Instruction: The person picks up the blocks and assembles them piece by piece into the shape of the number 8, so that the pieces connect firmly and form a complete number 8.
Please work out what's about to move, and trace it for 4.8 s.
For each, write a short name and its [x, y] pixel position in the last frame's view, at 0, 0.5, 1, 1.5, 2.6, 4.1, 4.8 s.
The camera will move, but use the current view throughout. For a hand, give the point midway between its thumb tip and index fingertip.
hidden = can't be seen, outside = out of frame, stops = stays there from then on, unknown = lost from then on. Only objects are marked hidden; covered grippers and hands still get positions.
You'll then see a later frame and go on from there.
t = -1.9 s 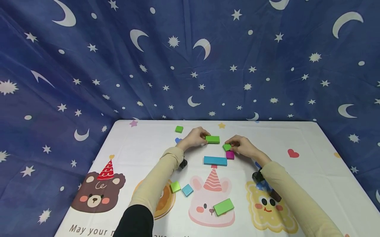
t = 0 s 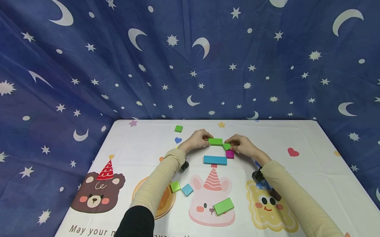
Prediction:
left hand: [211, 141] [211, 141] [211, 141] [210, 139] [191, 133] [177, 149] [178, 150]
right hand: [228, 145] [228, 145] [225, 142] [223, 141] [219, 141] stops

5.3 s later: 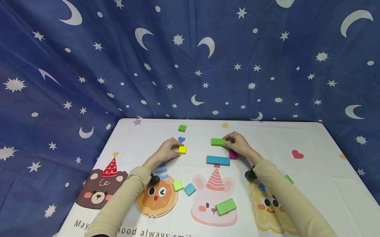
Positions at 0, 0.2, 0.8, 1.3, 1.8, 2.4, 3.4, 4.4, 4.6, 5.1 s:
small yellow square block: [182, 149] [182, 149] [183, 149] [186, 149] [190, 147] [196, 149] [203, 150] stops
left hand: [181, 150] [181, 150] [182, 149] [185, 149] [189, 148] [195, 148] [202, 150] stops

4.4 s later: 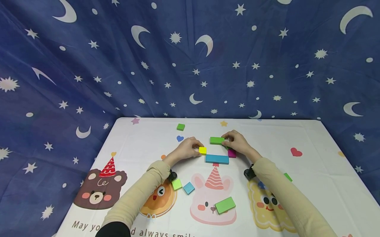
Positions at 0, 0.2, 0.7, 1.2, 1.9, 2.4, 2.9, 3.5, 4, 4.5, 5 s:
left hand: [202, 151] [202, 151] [202, 151] [202, 151] [201, 148] [195, 142] [187, 133] [180, 126] stops

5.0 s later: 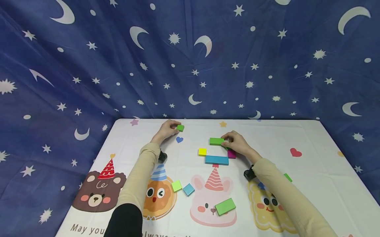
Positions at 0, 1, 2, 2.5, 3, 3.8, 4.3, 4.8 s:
small green square block: [180, 128] [181, 129] [185, 133] [187, 134] [191, 135] [199, 140] [203, 142] [204, 144]
left hand: [179, 127] [179, 128] [183, 132] [185, 133] [190, 135] [198, 139] [201, 141] [204, 143]

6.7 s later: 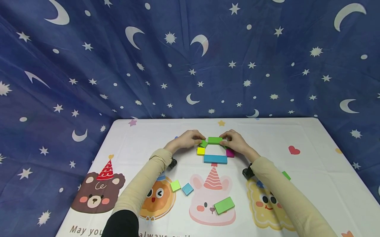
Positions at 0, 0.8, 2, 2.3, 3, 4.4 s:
left hand: [203, 140] [196, 138] [184, 155] [182, 160] [178, 172] [175, 185]
right hand: [220, 139] [220, 139] [222, 140] [222, 143] [223, 154] [222, 158]

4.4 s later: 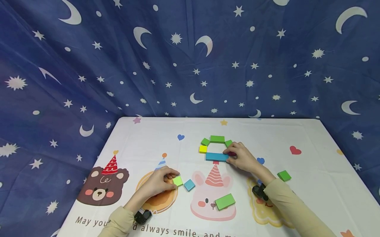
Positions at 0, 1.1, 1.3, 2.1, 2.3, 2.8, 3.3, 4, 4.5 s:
small light lime-green square block: [178, 181] [178, 181] [178, 180] [180, 172] [183, 171] [189, 166] [193, 163] [200, 162] [202, 162]
left hand: [178, 181] [178, 183] [178, 182] [180, 172] [182, 170] [187, 165] [192, 163] [198, 162] [200, 162]

